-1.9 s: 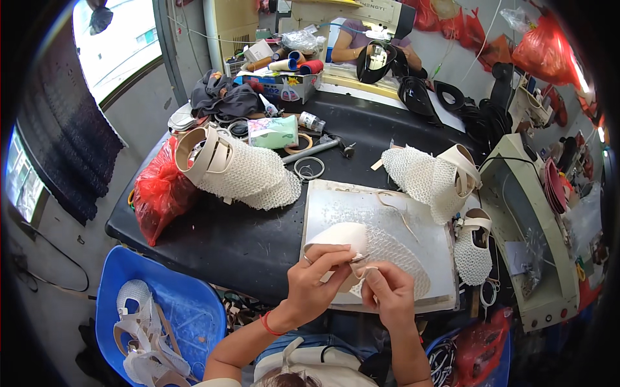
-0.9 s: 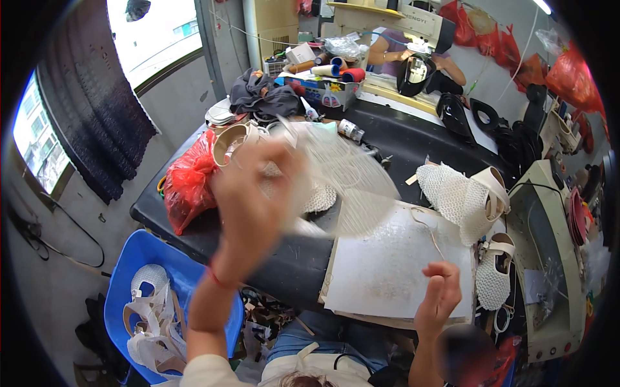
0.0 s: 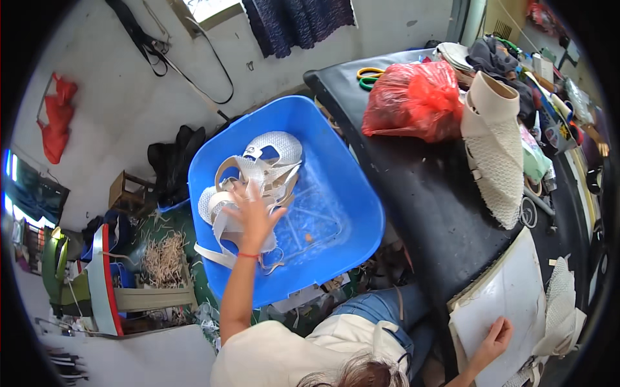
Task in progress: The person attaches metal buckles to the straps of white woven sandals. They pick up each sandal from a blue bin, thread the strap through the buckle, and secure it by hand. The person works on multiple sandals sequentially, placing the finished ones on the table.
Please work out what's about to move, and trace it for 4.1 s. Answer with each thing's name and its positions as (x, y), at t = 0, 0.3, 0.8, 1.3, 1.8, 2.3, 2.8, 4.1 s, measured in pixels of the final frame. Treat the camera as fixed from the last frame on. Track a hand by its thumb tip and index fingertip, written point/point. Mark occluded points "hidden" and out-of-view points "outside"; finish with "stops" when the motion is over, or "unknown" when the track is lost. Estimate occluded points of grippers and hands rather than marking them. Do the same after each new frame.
white woven sandal upper: hidden hidden hidden hidden hidden (528, 329) (518, 354) (492, 364)
white woven sandal upper: hidden hidden hidden hidden hidden (538, 267) (553, 242) (545, 235)
left hand: (290, 201)/(263, 175) (285, 211)/(262, 187) (260, 192)/(259, 193) (227, 149)/(231, 148) (500, 98)/(497, 62) (568, 212)/(567, 212) (560, 200)/(566, 184) (501, 330)/(503, 329)
right hand: (502, 320)/(499, 319) (503, 314)/(501, 314) (499, 315)/(497, 316) (494, 316)/(494, 315) (507, 354)/(540, 357) (517, 325)/(532, 326) (510, 372)/(526, 369) (496, 364)/(503, 358)

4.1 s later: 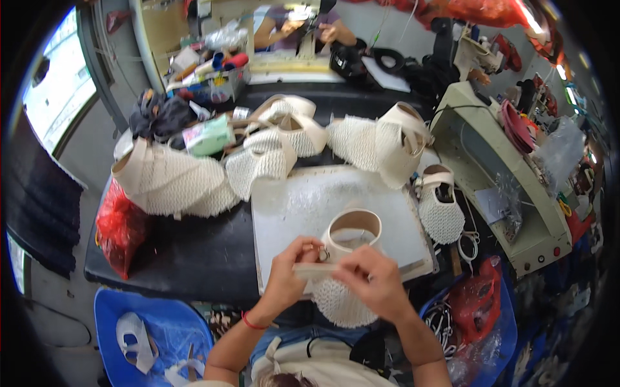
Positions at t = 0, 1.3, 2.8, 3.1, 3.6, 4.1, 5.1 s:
white woven sandal upper: (347, 271) (371, 259) (335, 248) (336, 254) (319, 247) (305, 259) (327, 241)
left hand: (314, 252)/(319, 247) (309, 247)/(310, 238) (333, 255)/(338, 245) (330, 258)/(337, 249) (322, 266)/(321, 244) (306, 246)/(301, 228) (354, 243)/(358, 235)
right hand: (342, 272)/(339, 262) (316, 242)/(313, 242) (355, 240)/(358, 237) (360, 234)/(356, 234) (342, 279)/(338, 256) (315, 272)/(317, 246) (378, 233)/(378, 233)

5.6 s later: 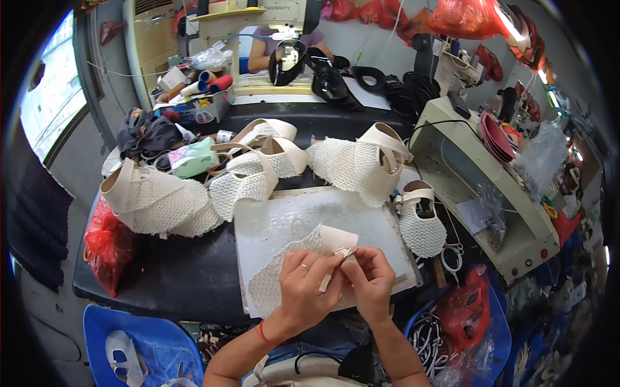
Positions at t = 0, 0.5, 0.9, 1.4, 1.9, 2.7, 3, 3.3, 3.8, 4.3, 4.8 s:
white woven sandal upper: (300, 263) (300, 267) (289, 264) (421, 195) (416, 201) stops
white woven sandal upper: (242, 185) (242, 185) (242, 185) (242, 179) (261, 237) (300, 261) (313, 260) (309, 258) (303, 270) (312, 267) (312, 266)
left hand: (338, 269)/(340, 257) (340, 273)/(342, 267) (336, 260)/(333, 254) (241, 189)/(245, 163) (290, 263)/(253, 227) (261, 303)/(266, 290) (270, 267)/(268, 257) (265, 265)/(268, 262) (274, 266)/(278, 257) (280, 271)/(289, 260) (289, 277)/(298, 261)
right hand: (345, 262)/(350, 248) (344, 258)/(354, 260) (347, 239)/(351, 247) (437, 197)/(433, 174) (324, 233)/(327, 216) (309, 311)/(291, 290) (302, 305)/(288, 284) (309, 301)/(299, 285) (308, 273)/(307, 262) (298, 266)/(297, 265) (303, 269)/(298, 254)

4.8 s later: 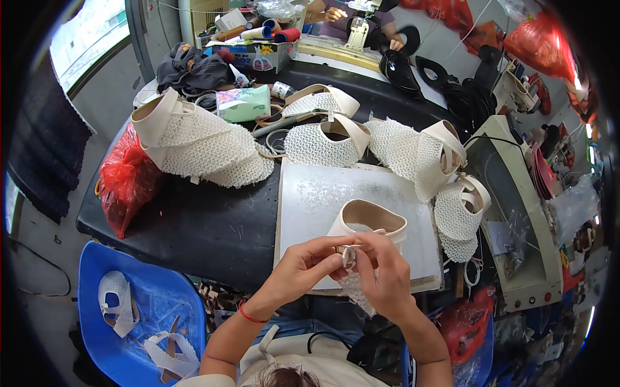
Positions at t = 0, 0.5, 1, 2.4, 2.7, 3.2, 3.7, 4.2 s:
white woven sandal upper: (366, 250) (357, 237) (347, 244) (353, 240) (351, 249) (359, 251) (384, 243) (386, 227)
left hand: (340, 257)/(352, 241) (358, 257)/(359, 234) (346, 249)/(351, 236) (344, 257)/(351, 239) (342, 250)/(348, 239) (334, 256)/(340, 242) (305, 249)/(299, 225) (328, 243)/(323, 222)
right hand: (357, 251)/(359, 234) (364, 254)/(367, 240) (366, 239)/(370, 231) (357, 263)/(359, 256) (390, 239)/(373, 240) (372, 261)/(359, 253) (315, 244)/(315, 227) (324, 236)/(330, 232)

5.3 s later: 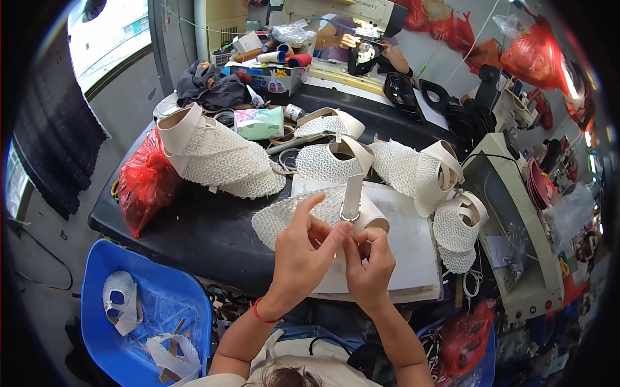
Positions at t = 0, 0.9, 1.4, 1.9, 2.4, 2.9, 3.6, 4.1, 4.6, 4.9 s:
white woven sandal upper: (320, 218) (319, 223) (322, 219) (323, 232) (328, 222) (331, 219) (468, 227) (466, 219) stops
white woven sandal upper: (333, 161) (333, 161) (333, 161) (333, 161) (333, 161) (333, 161) (342, 158) (361, 251) (358, 244) (364, 253)
left hand: (346, 229)/(334, 209) (351, 249)/(354, 238) (355, 250)/(357, 240) (364, 265)/(366, 256) (345, 270)/(354, 265) (365, 245)/(363, 235) (348, 166)/(351, 155) (389, 273)/(389, 250) (321, 245)/(319, 236) (331, 256)/(328, 254)
right hand: (343, 238)/(355, 240) (369, 251)/(370, 241) (377, 243)/(375, 239) (372, 243)/(374, 252) (363, 263)/(368, 266) (391, 251)/(392, 252) (488, 215)/(490, 217) (405, 224)/(407, 209) (346, 286)/(338, 266) (367, 281)/(367, 271)

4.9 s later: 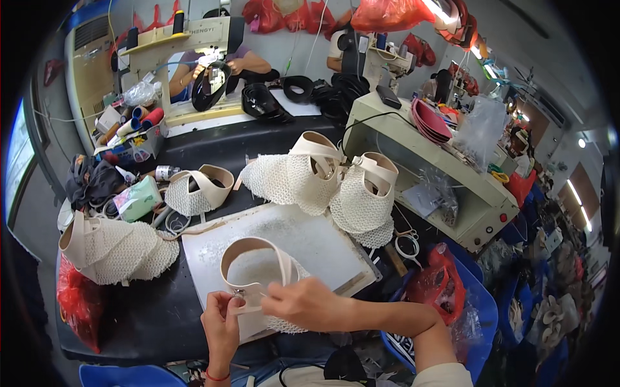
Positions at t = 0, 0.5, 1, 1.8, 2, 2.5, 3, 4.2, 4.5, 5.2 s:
white woven sandal upper: (266, 283) (264, 305) (267, 305) (282, 292) (285, 290) (272, 289) (269, 288) (266, 284) (262, 286) (266, 279)
left hand: (237, 301)/(234, 300) (238, 300)/(238, 293) (233, 302)/(239, 296) (239, 305)/(240, 295) (245, 303)/(246, 293) (247, 304)/(250, 291) (242, 298)/(251, 286) (258, 293)/(259, 278) (256, 294)/(260, 281) (253, 310)/(246, 285)
right hand: (277, 311)/(270, 302) (284, 304)/(270, 290) (267, 300)/(262, 295) (253, 295)/(255, 299) (255, 288)/(253, 295) (259, 292)/(260, 293) (262, 287)/(262, 291) (264, 291)/(263, 282) (267, 280)/(267, 272) (256, 312)/(246, 299)

